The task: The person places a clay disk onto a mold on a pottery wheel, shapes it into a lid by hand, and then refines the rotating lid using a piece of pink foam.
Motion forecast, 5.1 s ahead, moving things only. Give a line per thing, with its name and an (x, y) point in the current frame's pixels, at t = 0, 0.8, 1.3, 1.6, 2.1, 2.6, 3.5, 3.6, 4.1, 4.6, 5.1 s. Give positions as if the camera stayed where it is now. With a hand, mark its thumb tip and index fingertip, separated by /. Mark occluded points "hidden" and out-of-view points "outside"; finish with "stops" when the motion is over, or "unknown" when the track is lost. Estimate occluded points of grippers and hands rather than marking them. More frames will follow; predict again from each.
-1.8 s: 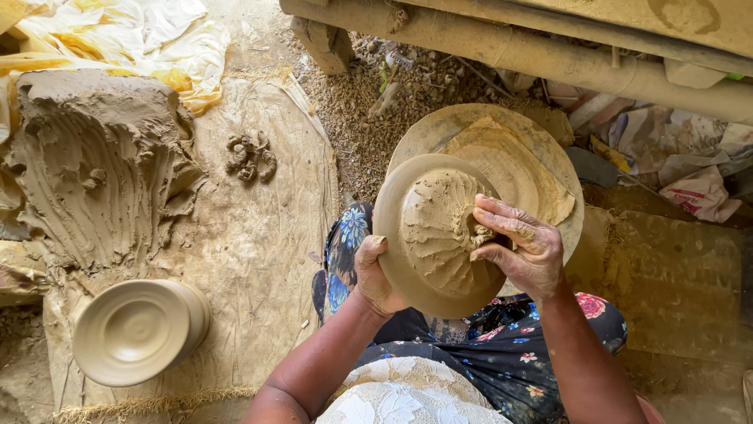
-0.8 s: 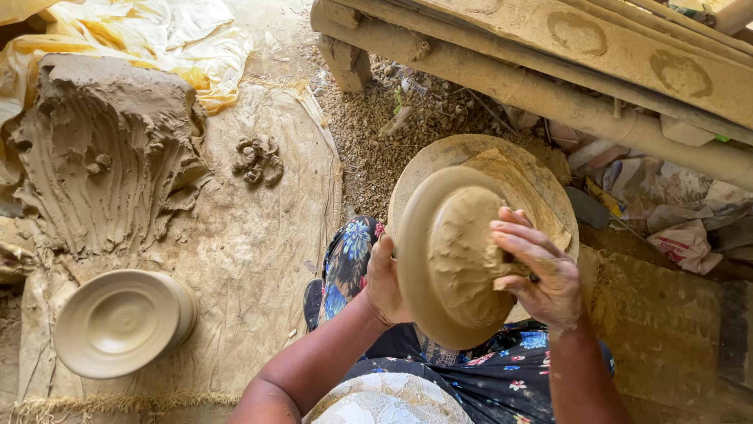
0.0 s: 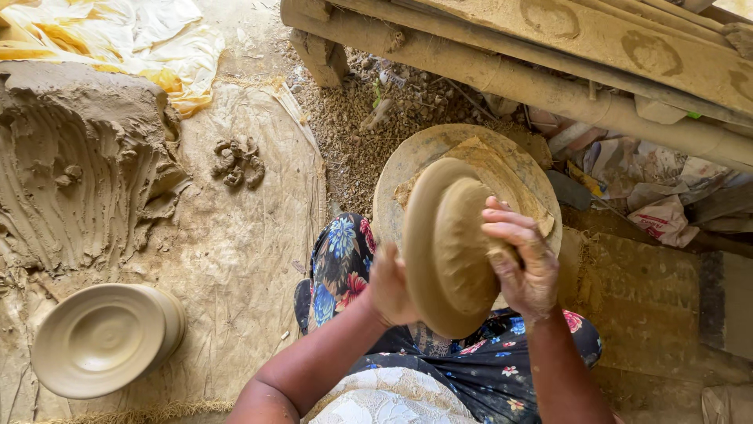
left hand: (417, 266)/(466, 251) (411, 275)/(472, 255) (426, 269)/(465, 255) (420, 268)/(471, 250) (428, 273)/(468, 255) (393, 247)/(447, 229) (407, 253)/(453, 237) (412, 261)/(458, 241) (404, 260)/(459, 242) (409, 267)/(455, 245) (406, 243)/(459, 237)
right hand: (498, 245)/(494, 220) (506, 239)/(502, 218) (470, 241)/(489, 208) (495, 234)/(492, 217) (479, 238)/(495, 196) (464, 249)/(480, 207) (470, 241)/(483, 204) (468, 244)/(489, 201) (466, 254)/(482, 202) (492, 264)/(520, 195) (497, 270)/(534, 218)

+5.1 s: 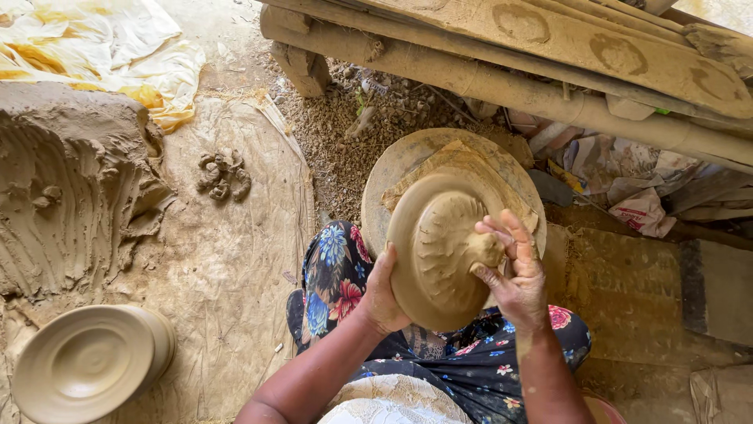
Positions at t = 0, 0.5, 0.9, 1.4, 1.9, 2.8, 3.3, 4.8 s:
clay lid with knob: (444, 250) (450, 251) (447, 253) (439, 259) (435, 274) (431, 271) (435, 270) (428, 270)
left hand: (389, 245)/(441, 236) (383, 247)/(446, 238) (372, 250)/(448, 241) (370, 255)/(436, 245) (372, 255)/(424, 251) (373, 261)/(414, 254) (387, 272)/(428, 264) (371, 262)/(415, 256)
right hand: (480, 265)/(512, 212) (488, 269)/(521, 213) (485, 272)/(519, 214) (477, 273)/(492, 231) (473, 286)/(483, 244) (490, 295)/(482, 244) (462, 289)/(463, 259) (482, 274)/(471, 261)

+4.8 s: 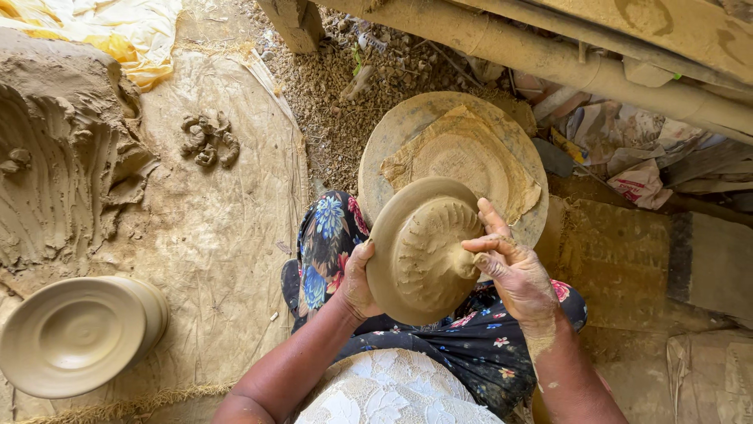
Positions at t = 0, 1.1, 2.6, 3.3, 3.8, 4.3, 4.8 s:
clay lid with knob: (427, 250) (434, 265) (432, 271) (435, 279) (429, 269) (429, 273) (432, 275)
left hand: (367, 239)/(412, 234) (358, 243)/(430, 239) (378, 249)/(421, 244) (364, 232)/(425, 238) (368, 244)/(409, 238) (367, 240)/(414, 241) (381, 234)/(432, 244)
right hand: (485, 256)/(473, 241) (467, 268)/(473, 225) (477, 273)/(467, 266) (459, 302)/(451, 255) (454, 285)/(460, 242) (442, 288)/(454, 261) (442, 282)/(453, 233)

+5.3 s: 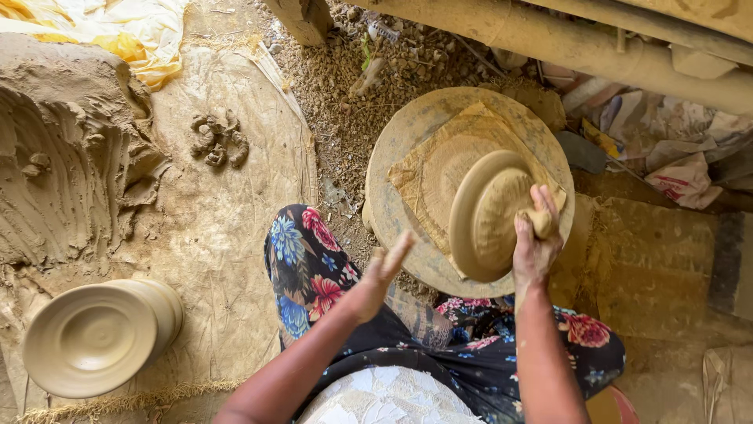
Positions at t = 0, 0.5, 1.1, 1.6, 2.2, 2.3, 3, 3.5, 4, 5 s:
clay lid with knob: (497, 216) (473, 195) (471, 190) (475, 181) (473, 180) (472, 181) (472, 182) (477, 185) stops
left hand: (384, 249)/(407, 236) (303, 207)/(325, 187) (393, 136)/(378, 139) (387, 249)/(370, 240) (388, 127)/(368, 123) (384, 152)/(373, 151) (386, 115)/(359, 110) (410, 277)/(389, 270) (391, 128)/(364, 118) (395, 126)/(374, 122)
right hand: (526, 218)/(539, 191) (472, 189)/(491, 166) (522, 210)/(518, 186) (513, 202)/(517, 194) stops

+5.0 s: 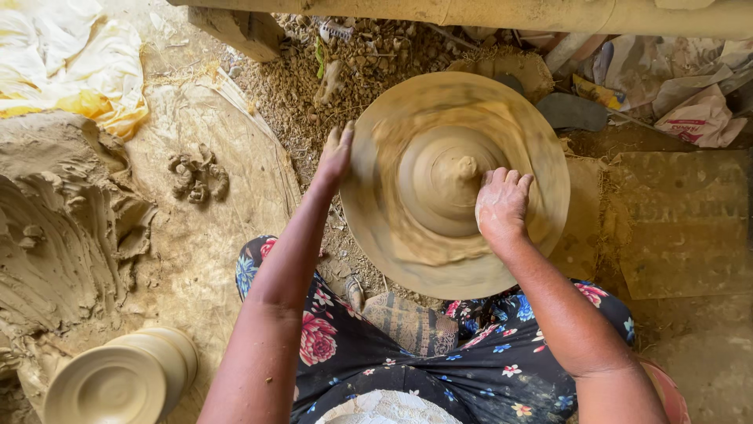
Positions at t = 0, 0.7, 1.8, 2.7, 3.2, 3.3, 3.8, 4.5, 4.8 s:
round pottery wheel: (454, 185) (485, 193) (451, 193) (454, 190) (455, 191) (454, 190) (450, 189) (446, 187) (445, 184)
left hand: (353, 132)/(336, 130) (357, 161)/(328, 147) (414, 334)/(423, 325) (419, 330)/(424, 321) (420, 331)/(426, 323) (420, 331)/(427, 323) (422, 327)/(430, 320) (333, 168)/(322, 155) (332, 174)/(333, 158)
right hand: (491, 189)/(498, 179) (493, 198)/(501, 186) (468, 246)/(486, 181) (462, 243)/(481, 183) (459, 242)/(477, 181) (459, 243)/(475, 183) (456, 252)/(468, 193) (449, 257)/(465, 198) (448, 259)/(462, 202)

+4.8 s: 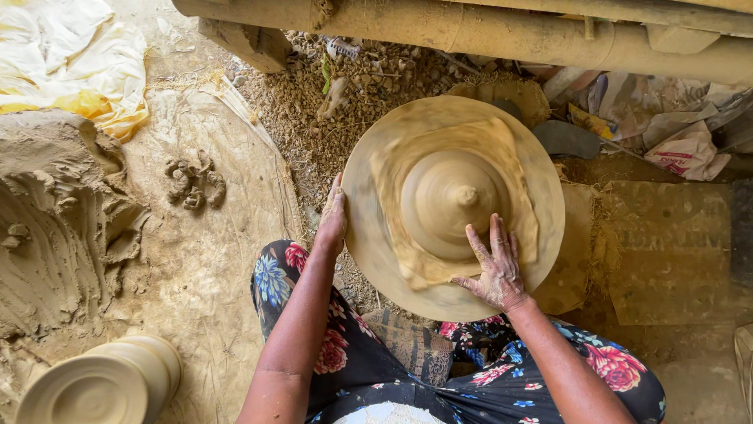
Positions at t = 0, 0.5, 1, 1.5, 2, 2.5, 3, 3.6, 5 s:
left hand: (340, 191)/(341, 175) (342, 197)/(338, 175) (341, 200)/(335, 180) (344, 191)/(342, 172) (337, 186)/(327, 169) (338, 173)/(308, 155) (682, 386)/(713, 348) outside outside
right hand: (452, 281)/(468, 227) (452, 244)/(480, 194) (457, 225)/(475, 178) (491, 235)/(525, 185) outside outside outside outside outside

